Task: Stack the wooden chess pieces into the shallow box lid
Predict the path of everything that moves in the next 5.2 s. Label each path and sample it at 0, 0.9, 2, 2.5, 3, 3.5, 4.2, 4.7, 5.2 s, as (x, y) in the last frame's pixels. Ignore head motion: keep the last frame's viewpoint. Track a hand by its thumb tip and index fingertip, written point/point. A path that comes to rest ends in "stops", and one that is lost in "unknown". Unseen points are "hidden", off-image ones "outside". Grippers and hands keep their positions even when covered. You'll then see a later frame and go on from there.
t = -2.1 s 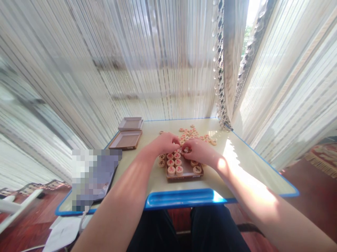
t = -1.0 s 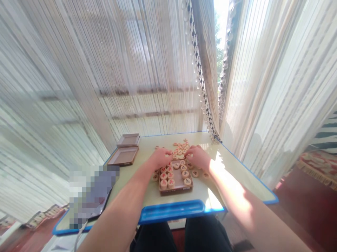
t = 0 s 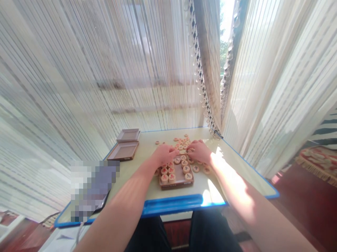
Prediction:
right hand: (189, 153)/(186, 151) (188, 153)/(185, 149) (177, 160)/(177, 157) (177, 161)/(177, 159) (177, 160)/(177, 159) (179, 164)/(175, 157) (182, 152)/(178, 152) (189, 149)/(184, 151) (187, 148)/(182, 148)

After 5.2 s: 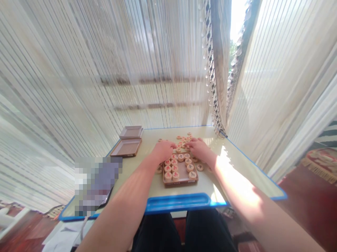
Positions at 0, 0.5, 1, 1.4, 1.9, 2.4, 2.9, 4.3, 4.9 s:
round wooden chess piece with dark character: hidden hidden (190, 149) (189, 146) (183, 143) (182, 141) (183, 141) (183, 162) (183, 163)
left hand: (171, 148)/(176, 149) (171, 148)/(175, 149) (171, 148)/(175, 150) (174, 147)/(177, 148) (182, 147)/(182, 146) (182, 145)/(183, 140) (182, 144)/(183, 139) (173, 151)/(178, 150) (175, 152)/(180, 151)
right hand: (190, 146)/(185, 146) (191, 146)/(189, 148) (191, 148)/(190, 149) (190, 146)/(189, 145) (185, 142)/(184, 142) (185, 142)/(184, 141) (185, 143)/(184, 140) (183, 167)/(181, 165) (184, 168)/(182, 166)

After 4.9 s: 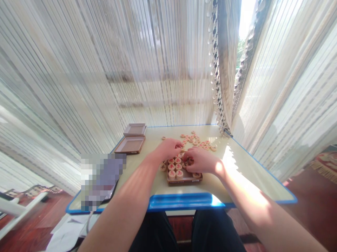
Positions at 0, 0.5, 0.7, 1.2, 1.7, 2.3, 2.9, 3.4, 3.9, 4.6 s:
left hand: (179, 149)/(183, 149) (180, 151)/(184, 151) (179, 151)/(184, 151) (177, 149)/(183, 150) (168, 144)/(173, 141) (170, 150)/(172, 151) (174, 148)/(171, 149) (164, 149)/(166, 149) (162, 154)/(163, 153) (164, 150)/(166, 146)
right hand: (188, 167)/(185, 164) (188, 163)/(188, 166) (188, 163)/(188, 165) (187, 154)/(188, 154) (194, 146)/(192, 147) (197, 147)/(193, 147) (195, 144)/(191, 144) (197, 147)/(194, 146) stops

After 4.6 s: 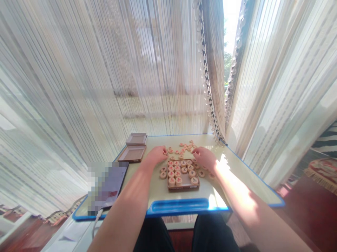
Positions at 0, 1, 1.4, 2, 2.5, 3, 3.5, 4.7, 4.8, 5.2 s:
left hand: (165, 158)/(166, 155) (184, 158)/(181, 155) (183, 158)/(182, 155) (184, 158)/(182, 155) (172, 155)/(171, 153) (166, 156)/(169, 155) (172, 157)/(172, 158) (180, 153)/(180, 154) (182, 159)/(182, 157) (185, 162)/(187, 159)
right hand: (195, 154)/(192, 154) (185, 157)/(182, 154) (185, 156)/(182, 153) (186, 156)/(183, 153) (192, 150)/(189, 150) (197, 158)/(192, 158) (199, 158)/(191, 158) (189, 157)/(188, 152) (189, 161)/(189, 157) (189, 163)/(187, 159)

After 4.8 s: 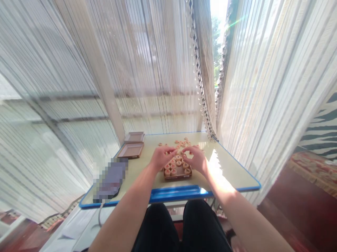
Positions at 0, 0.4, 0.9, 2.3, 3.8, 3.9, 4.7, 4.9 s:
left hand: (177, 153)/(177, 152) (180, 157)/(181, 154) (180, 155)/(180, 151) (171, 158)/(178, 160) (170, 159)/(178, 160) (169, 159)/(178, 160) (164, 155)/(172, 148) (162, 154)/(168, 148)
right hand: (183, 155)/(183, 152) (183, 157)/(182, 154) (183, 155)/(179, 149) (180, 161)/(179, 159) (181, 162)/(179, 162) (181, 162)/(179, 160) (184, 159)/(181, 156) (184, 159)/(182, 158)

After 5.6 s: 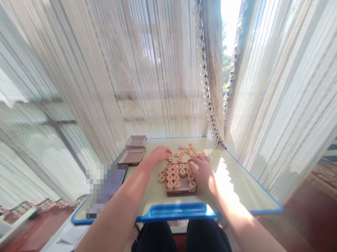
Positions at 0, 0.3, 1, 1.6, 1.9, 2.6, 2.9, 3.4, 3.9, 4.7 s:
round wooden chess piece: (180, 160) (180, 160) (187, 159) (188, 157) (184, 151) (181, 153) stops
left hand: (165, 155)/(171, 155) (167, 158)/(171, 159) (172, 158)/(173, 158) (174, 152)/(174, 151) (178, 156)/(179, 153) (181, 156)/(182, 153) (180, 156)/(182, 153) (181, 156)/(183, 153) stops
right hand: (192, 163)/(189, 161) (188, 157)/(183, 157) (188, 159)/(190, 161) (188, 159)/(187, 159) (184, 155)/(184, 152) (182, 156)/(180, 152) (182, 156)/(181, 152) (182, 156)/(180, 153) stops

